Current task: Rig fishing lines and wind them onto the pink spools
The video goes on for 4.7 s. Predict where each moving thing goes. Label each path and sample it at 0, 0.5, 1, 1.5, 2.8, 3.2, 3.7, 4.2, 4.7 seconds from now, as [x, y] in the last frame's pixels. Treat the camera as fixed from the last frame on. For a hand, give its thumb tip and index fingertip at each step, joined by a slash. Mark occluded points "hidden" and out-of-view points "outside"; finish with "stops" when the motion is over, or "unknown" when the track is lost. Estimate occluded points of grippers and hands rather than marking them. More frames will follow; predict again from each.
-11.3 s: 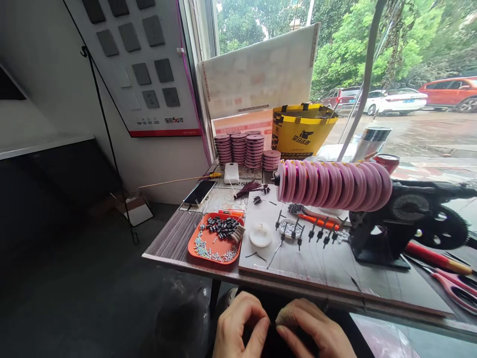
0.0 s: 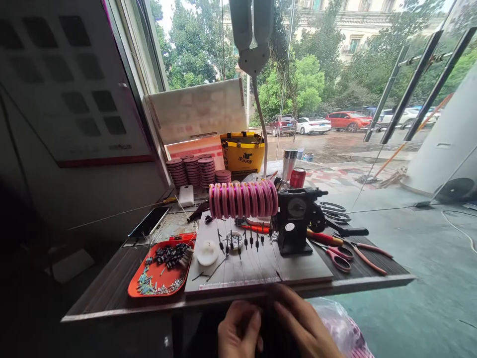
thin fishing line with black stoppers: [262, 306] [273, 314] [265, 303] [269, 310] [256, 282] [275, 307] [275, 306] [268, 306] [248, 288]
left hand: [264, 311]/[262, 317] [271, 318]/[278, 326] unknown
right hand: [275, 299]/[263, 288] [280, 306]/[269, 300] [277, 307]/[269, 293] unknown

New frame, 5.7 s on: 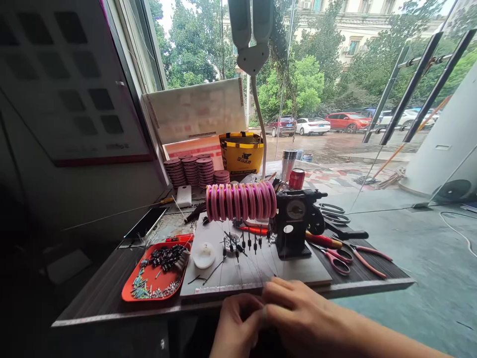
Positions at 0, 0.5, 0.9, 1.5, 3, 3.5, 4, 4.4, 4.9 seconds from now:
thin fishing line with black stoppers: [262, 301] [274, 312] [259, 292] [268, 305] [265, 307] [267, 310] [248, 290] [265, 311] [248, 289]
left hand: [269, 308]/[265, 321] [270, 318]/[269, 317] [267, 302]/[269, 314] [264, 311]/[263, 309] [261, 314]/[261, 312] [262, 310]/[259, 309] [255, 309]/[270, 307] [261, 315]/[257, 314] [261, 295]/[261, 312]
right hand: [282, 323]/[273, 330] [289, 345]/[282, 348] [264, 299]/[272, 310] [278, 331]/[278, 339] [274, 334]/[277, 340] [273, 339]/[273, 338] [249, 284]/[258, 290] [274, 338]/[273, 338] [251, 298]/[260, 303]

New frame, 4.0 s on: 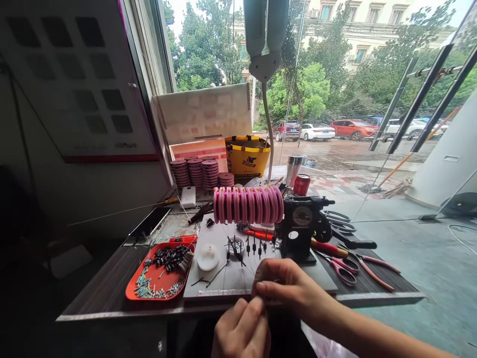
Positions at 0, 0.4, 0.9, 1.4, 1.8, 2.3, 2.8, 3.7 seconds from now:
thin fishing line with black stoppers: [254, 293] [271, 316] [255, 293] [259, 298] [278, 322] [259, 300] [271, 320] [258, 295]
left hand: [261, 313]/[276, 313] [266, 320]/[262, 319] [267, 299]/[266, 317] unknown
right hand: [257, 288]/[265, 294] [281, 344]/[279, 344] [258, 302]/[267, 308] [261, 296]/[266, 302] [294, 351]/[283, 352] [262, 296]/[270, 304] [280, 339]/[275, 343] [267, 315]/[267, 317]

